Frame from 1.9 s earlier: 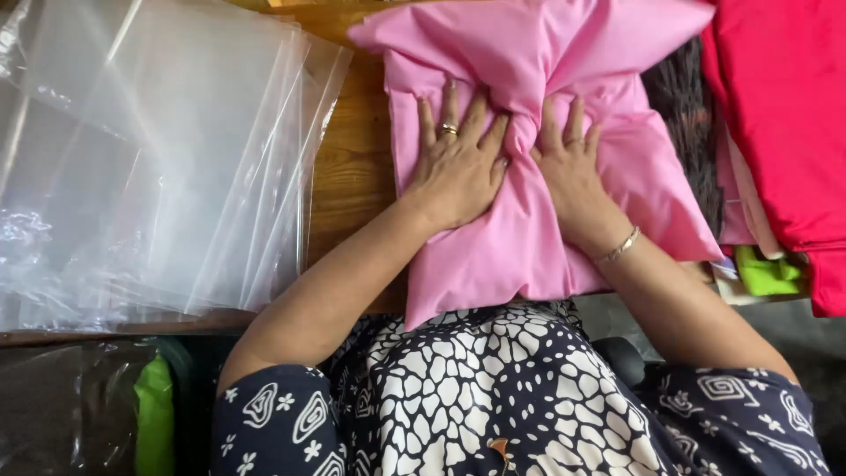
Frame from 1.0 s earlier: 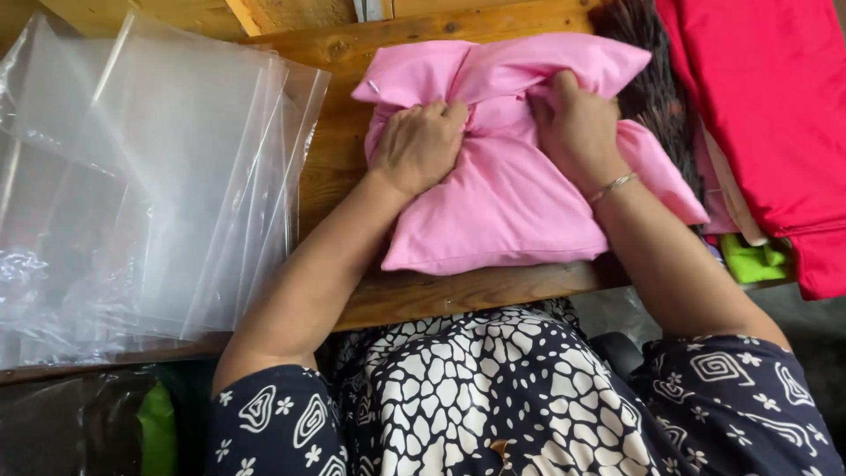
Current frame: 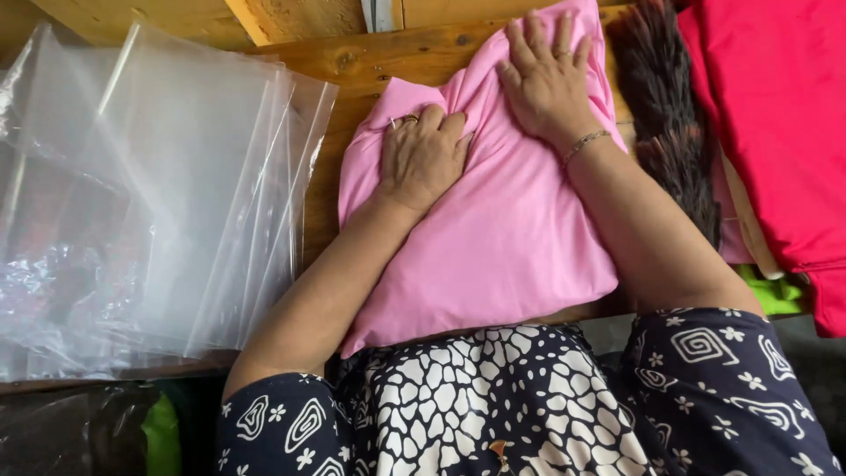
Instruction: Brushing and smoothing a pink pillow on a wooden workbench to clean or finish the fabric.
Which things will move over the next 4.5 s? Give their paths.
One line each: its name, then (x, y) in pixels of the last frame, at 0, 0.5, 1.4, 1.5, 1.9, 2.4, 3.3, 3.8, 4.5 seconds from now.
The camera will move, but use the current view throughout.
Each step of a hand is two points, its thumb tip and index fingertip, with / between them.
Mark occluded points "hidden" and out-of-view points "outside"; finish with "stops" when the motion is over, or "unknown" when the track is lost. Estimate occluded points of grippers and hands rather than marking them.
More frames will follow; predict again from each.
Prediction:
pink pillow: (484, 196) (479, 200) (491, 169) (488, 163) (477, 180) (499, 126) (490, 126) (482, 177) (487, 186)
left hand: (470, 136)/(455, 130) (464, 133)/(449, 118) (479, 224)/(486, 164) (457, 197)/(455, 180) (427, 283)/(407, 185) (460, 212)/(450, 188) (450, 219)/(450, 220) (419, 273)/(410, 180) (458, 142)/(448, 146)
right hand: (499, 61)/(511, 19) (515, 91)/(516, 82) (505, 207)/(503, 177) (513, 177)/(523, 171) (585, 285)/(562, 193) (501, 214)/(493, 169) (483, 227)/(461, 152) (615, 232)/(580, 168) (506, 141)/(529, 142)

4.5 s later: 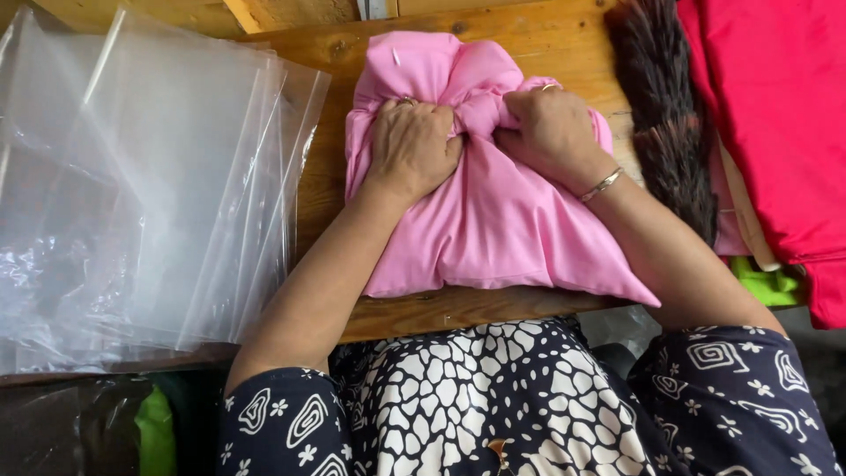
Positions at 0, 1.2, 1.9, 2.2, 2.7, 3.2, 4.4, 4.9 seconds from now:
pink pillow: (484, 175) (478, 189) (491, 176) (482, 178) (487, 173) (490, 183) (488, 139) (480, 184)
left hand: (454, 129)/(444, 134) (476, 160)/(458, 87) (500, 158)/(440, 62) (480, 155)/(458, 78) (487, 122)/(423, 45) (472, 129)/(448, 116) (456, 190)/(419, 202) (480, 131)/(444, 77)
right hand: (503, 129)/(527, 130) (445, 147)/(461, 137) (545, 76)/(566, 47) (508, 132)/(525, 138) (538, 84)/(562, 49) (521, 76)/(537, 50) (623, 97)/(613, 83) (517, 208)/(495, 162)

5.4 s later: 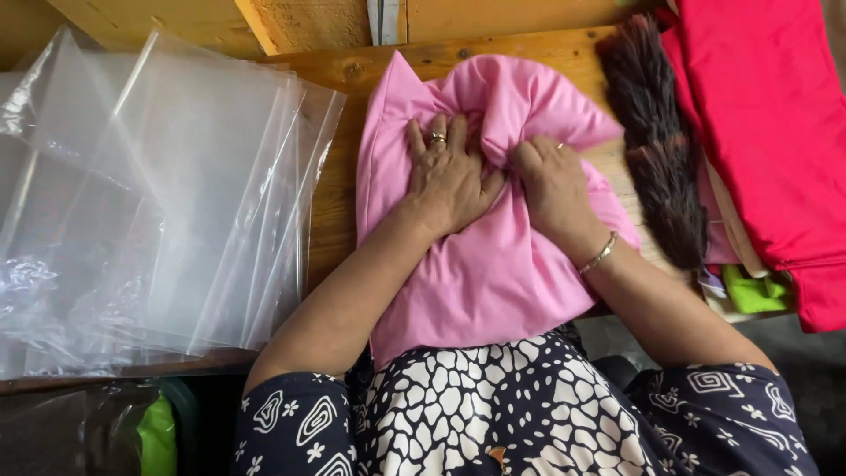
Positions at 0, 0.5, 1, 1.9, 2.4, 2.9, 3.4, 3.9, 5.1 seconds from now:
pink pillow: (486, 205) (500, 193) (481, 212) (481, 207) (488, 201) (490, 190) (467, 155) (494, 171) (483, 207)
left hand: (503, 173)/(483, 131) (494, 156)/(454, 88) (476, 164)/(450, 106) (481, 153)/(457, 107) (458, 137)/(449, 121) (435, 107)/(421, 100) (422, 82)/(371, 35) (438, 85)/(411, 46) (457, 137)/(453, 131)
right hand: (508, 172)/(523, 169) (592, 76)/(608, 49) (479, 141)/(482, 137) (505, 112)/(508, 79) (528, 73)/(561, 52) (558, 80)/(592, 31) (569, 118)/(557, 115) (554, 85)/(559, 45) (477, 125)/(499, 80)

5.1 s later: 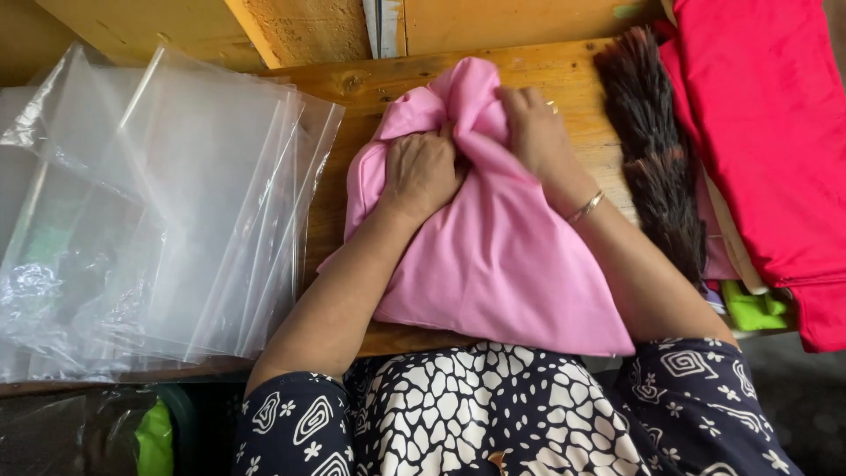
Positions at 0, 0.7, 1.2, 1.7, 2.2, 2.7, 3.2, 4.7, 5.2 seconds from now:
pink pillow: (480, 218) (465, 222) (485, 191) (472, 195) (467, 209) (479, 177) (483, 184) (504, 160) (507, 170)
left hand: (454, 148)/(451, 142) (460, 147)/(443, 138) (431, 125)/(409, 107) (456, 135)/(421, 87) (443, 134)/(413, 105) (406, 113)/(383, 87) (453, 134)/(450, 140) (470, 146)/(452, 101) (455, 148)/(442, 142)
right hand: (473, 137)/(496, 92) (455, 180)/(472, 147) (567, 78)/(596, 57) (515, 132)/(517, 122) (475, 168)/(487, 123) (550, 110)/(576, 51) (507, 135)/(499, 102) (527, 86)/(545, 45) (526, 127)/(540, 78)

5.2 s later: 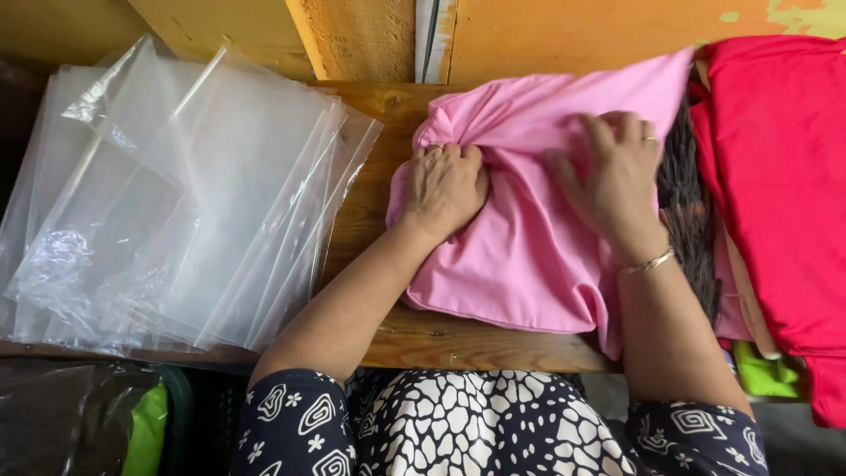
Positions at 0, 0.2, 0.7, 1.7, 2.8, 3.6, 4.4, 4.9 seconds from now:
pink pillow: (531, 201) (514, 202) (504, 218) (500, 238) (519, 206) (505, 252) (491, 253) (510, 259)
left hand: (483, 173)/(471, 167) (468, 185)/(460, 150) (491, 201)/(487, 188) (515, 197)/(516, 165) (450, 126)/(450, 116) (477, 159)/(475, 147) (494, 165)/(488, 151) (511, 210)/(515, 170)
right hand: (555, 162)/(575, 119) (579, 128)/(622, 102) (578, 117)/(583, 119) (495, 200)/(513, 202) (633, 104)/(654, 83) (669, 117)/(681, 97) (524, 172)/(512, 148) (555, 139)/(561, 113)

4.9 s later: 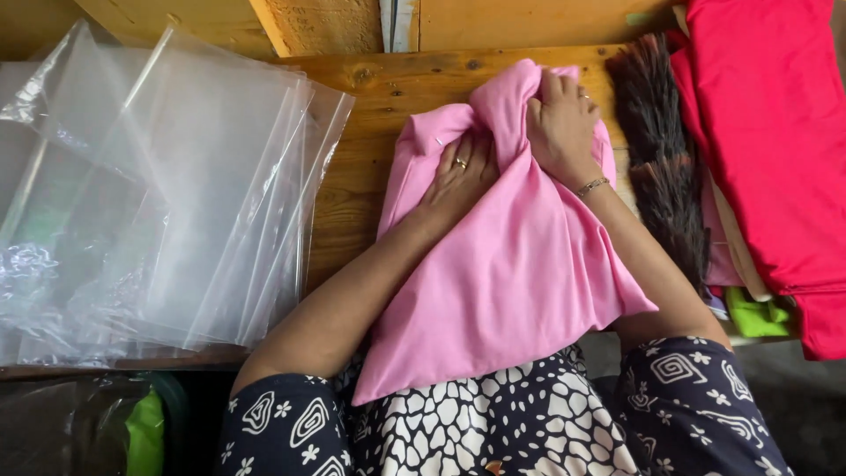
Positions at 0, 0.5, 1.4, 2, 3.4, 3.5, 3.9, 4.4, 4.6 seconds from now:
pink pillow: (500, 231) (502, 212) (496, 197) (510, 158) (504, 216) (502, 209) (483, 212) (470, 215) (457, 210)
left hand: (496, 182)/(497, 140) (466, 113)/(428, 64) (410, 111)/(394, 88) (435, 192)/(408, 226) (460, 144)/(451, 143) (432, 131)/(427, 126) (423, 124)/(406, 141) (464, 271)/(439, 244) (469, 137)/(441, 96)
right hand: (535, 102)/(539, 75) (571, 78)/(598, 60) (594, 82)/(609, 90) (652, 57)/(663, 16) (561, 84)/(591, 79) (578, 126)/(615, 113) (578, 204)/(581, 198) (589, 59)/(633, 29) (480, 142)/(514, 83)

